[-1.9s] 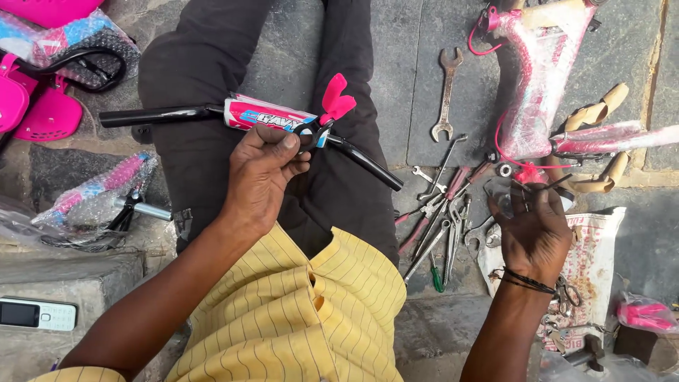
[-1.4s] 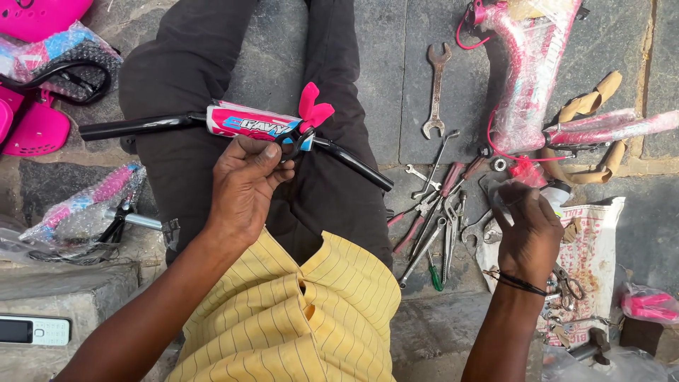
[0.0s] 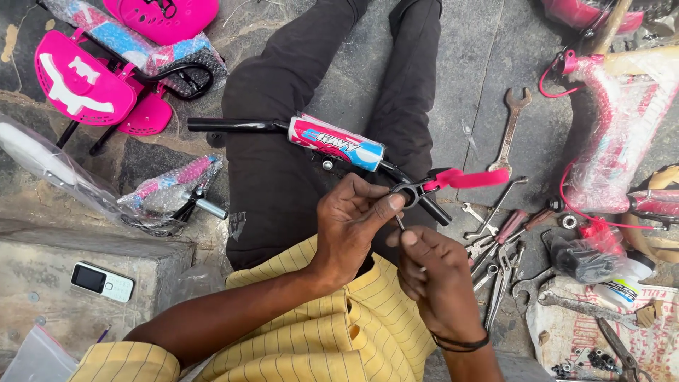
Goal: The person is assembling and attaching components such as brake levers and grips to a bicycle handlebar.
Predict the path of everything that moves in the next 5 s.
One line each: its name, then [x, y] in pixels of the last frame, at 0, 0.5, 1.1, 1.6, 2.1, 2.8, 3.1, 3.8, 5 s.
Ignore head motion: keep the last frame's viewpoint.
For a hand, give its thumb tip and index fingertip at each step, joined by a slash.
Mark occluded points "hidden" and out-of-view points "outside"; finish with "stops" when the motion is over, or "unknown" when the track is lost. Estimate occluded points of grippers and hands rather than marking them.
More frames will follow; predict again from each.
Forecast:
black handlebar with printed pad: [335, 142] [335, 142] [335, 142] [335, 142] [335, 142] [335, 142] [335, 142] [335, 142] [355, 157]
pink and black brake lever: [437, 183] [425, 196] [388, 228] [380, 231] [361, 227] [385, 256] [391, 253] [374, 231] [462, 193]
thin metal hex key: [400, 222] [420, 243] [423, 253] [415, 259] [405, 255] [412, 295] [411, 275] [439, 290] hidden
left hand: [395, 197]/[386, 197] [408, 240]/[402, 216] [401, 238]/[399, 223] [385, 233]/[387, 222] [377, 237]/[376, 221] [386, 282]/[390, 240] [389, 273]/[390, 236] [395, 240]/[399, 206] [396, 190]/[390, 147]
right hand: [409, 235]/[394, 243] [440, 252]/[423, 270] [435, 264]/[411, 257] [434, 259]/[401, 255] [421, 258]/[397, 256] [423, 300]/[401, 315] [417, 295]/[401, 289] [449, 278]/[452, 270] [436, 229]/[441, 226]

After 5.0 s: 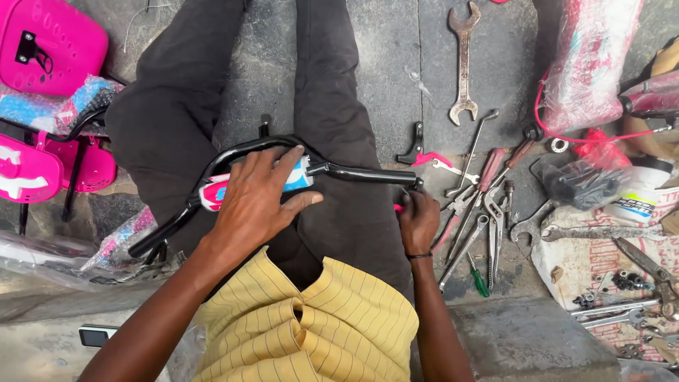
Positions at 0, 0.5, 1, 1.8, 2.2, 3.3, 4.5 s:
pink and black brake lever: [407, 199] [409, 292] [333, 289] [312, 298] [300, 297] [296, 295] [272, 313]
thin metal hex key: hidden [433, 282] [393, 272] [375, 282] [357, 276] [359, 270] [372, 314]
left hand: [318, 200]/[299, 153] [434, 274]/[442, 249] [349, 263]/[357, 249] [344, 283]/[354, 266] [330, 266]/[341, 251] [326, 272]/[336, 256] [317, 321]/[321, 282]
right hand: [407, 204]/[411, 198] [437, 307]/[431, 291] [396, 293]/[390, 284] [380, 296]/[381, 283] [371, 290]/[363, 273] [382, 284]/[371, 293] [374, 313]/[358, 303]

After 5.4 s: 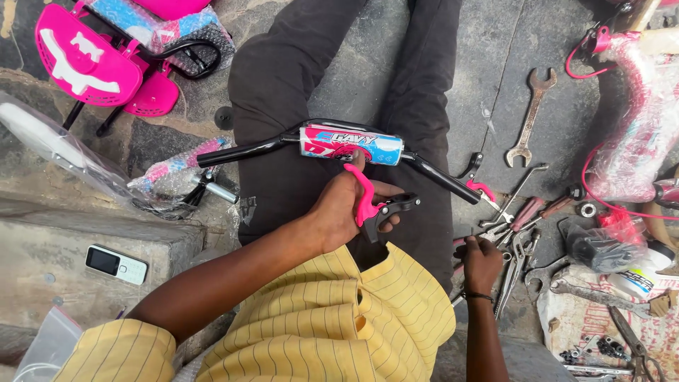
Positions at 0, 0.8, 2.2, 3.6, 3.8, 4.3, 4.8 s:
pink and black brake lever: [369, 210] [298, 80] [546, 80] [505, 122] [503, 121] [502, 131] [499, 134]
thin metal hex key: [471, 236] [481, 225] hidden hidden hidden hidden hidden
large rusty open-ended spanner: [530, 118] [530, 118] [530, 118] [553, 230] [492, 207] [479, 210] [534, 236]
left hand: [356, 151]/[401, 195] [318, 93]/[309, 85] [549, 95]/[547, 74] [514, 135]/[512, 120] [509, 135]/[505, 121] [504, 140]/[499, 130] [505, 147]/[503, 130]
right hand: [472, 237]/[465, 240] [473, 225]/[477, 226] [470, 147]/[478, 125] [501, 249]/[526, 231] [483, 247]/[505, 224] [483, 250]/[504, 226] [497, 261]/[528, 240]

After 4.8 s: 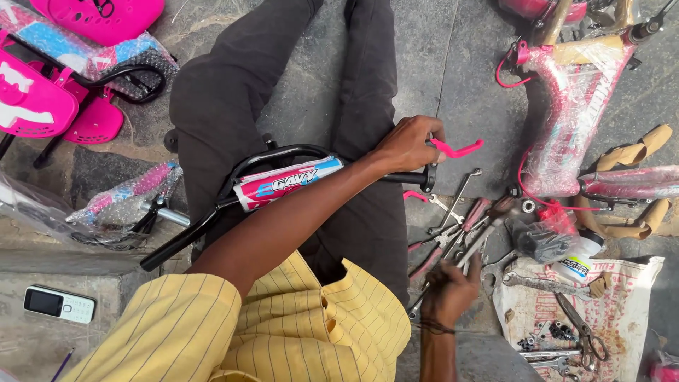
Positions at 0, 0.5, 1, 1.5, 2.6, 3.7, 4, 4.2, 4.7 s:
black handlebar with printed pad: [286, 183] [286, 183] [286, 183] [286, 183] [286, 183] [286, 183] [286, 183] [288, 176] [300, 112]
pink and black brake lever: [437, 146] [438, 146] [436, 147] [436, 150] [437, 157] [425, 148] [418, 144] [395, 138] [396, 174]
large rusty open-ended spanner: [480, 239] [466, 237] [508, 253] [436, 219] [475, 240] [452, 236] [416, 256] [409, 262] [409, 262]
left hand: [443, 158]/[440, 143] [437, 158]/[435, 144] [438, 162]/[439, 146] [444, 163]/[445, 151] [442, 169]/[440, 147] [438, 131]/[428, 123] [335, 245]/[336, 236] [288, 216]/[279, 200] [308, 176]/[294, 142]
right hand: [448, 266]/[476, 243] [440, 280]/[455, 243] [481, 278]/[485, 270] [446, 264]/[458, 229] [470, 264]/[479, 245] [428, 271]/[455, 250] [416, 260]/[444, 240] [402, 190]/[414, 126] [379, 222]/[403, 150]

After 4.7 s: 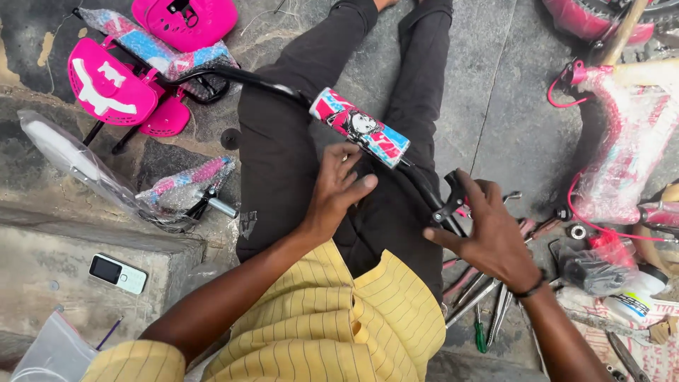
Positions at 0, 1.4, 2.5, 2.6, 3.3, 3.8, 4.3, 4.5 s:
black handlebar with printed pad: [360, 127] [395, 192] [333, 182] [328, 179] [375, 162] stops
pink and black brake lever: [456, 193] [494, 257] [468, 184] stops
red ribbed handlebar grip: [611, 249] [611, 249] [630, 252] [621, 245] [551, 281] [476, 271] [448, 292] [428, 305]
red ribbed handlebar grip: hidden hidden [641, 247] [632, 242] [563, 258] [474, 244] [468, 277] [450, 287]
small clear plastic bag: [611, 247] [611, 247] [632, 250] [623, 244] [560, 271] [475, 259] [459, 280] [444, 290]
left hand: [369, 187]/[358, 154] [372, 159]/[359, 172] [333, 149]/[336, 159] [338, 152]/[332, 159] [526, 299]/[540, 240] [487, 253]/[478, 266] [459, 263]/[457, 250] [458, 266]/[451, 261]
right hand: [433, 239]/[463, 171] [465, 260]/[523, 198] [626, 260]/[651, 259] [617, 252]/[652, 241] [611, 303]/[621, 300] [509, 259]/[511, 248] [456, 288]/[473, 262] [417, 298]/[430, 271]

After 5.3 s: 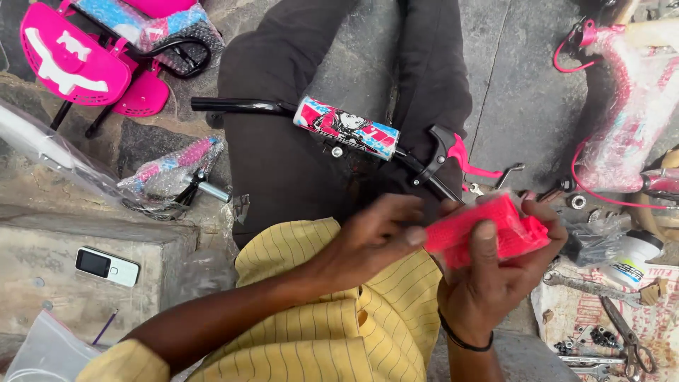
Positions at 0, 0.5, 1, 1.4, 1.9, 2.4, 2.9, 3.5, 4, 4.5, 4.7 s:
black handlebar with printed pad: [346, 127] [346, 127] [346, 127] [346, 127] [340, 143] [343, 149] [328, 152] [324, 154] [320, 152] [317, 148] [318, 145]
red ribbed handlebar grip: [496, 244] [466, 239] [469, 241] [505, 221] [492, 229] [530, 228] [476, 237] [485, 222] [472, 205] [483, 193] [479, 191]
red ribbed handlebar grip: [472, 223] [473, 213] [487, 211] [526, 214] [500, 207] [469, 199] stops
small clear plastic bag: [484, 231] [467, 225] [488, 229] [180, 201] hidden hidden hidden hidden hidden hidden hidden
left hand: [406, 230]/[410, 214] [453, 233]/[455, 196] [495, 243]/[498, 235] [133, 195]/[123, 183] [266, 133]/[246, 103] [330, 172]/[321, 148] [391, 187]/[387, 150] [392, 188]/[384, 160] [391, 178]/[381, 154] [394, 171]/[385, 145] [394, 173]/[386, 145]
right hand: [472, 229]/[518, 201] [480, 243]/[497, 207] [523, 228]/[488, 198] [519, 222]/[527, 213] [510, 219]/[500, 213] [545, 225]/[545, 216] [463, 236]/[475, 222] [468, 222]/[476, 208] [467, 200]/[475, 180] [520, 187]/[552, 121] [516, 187]/[552, 123]

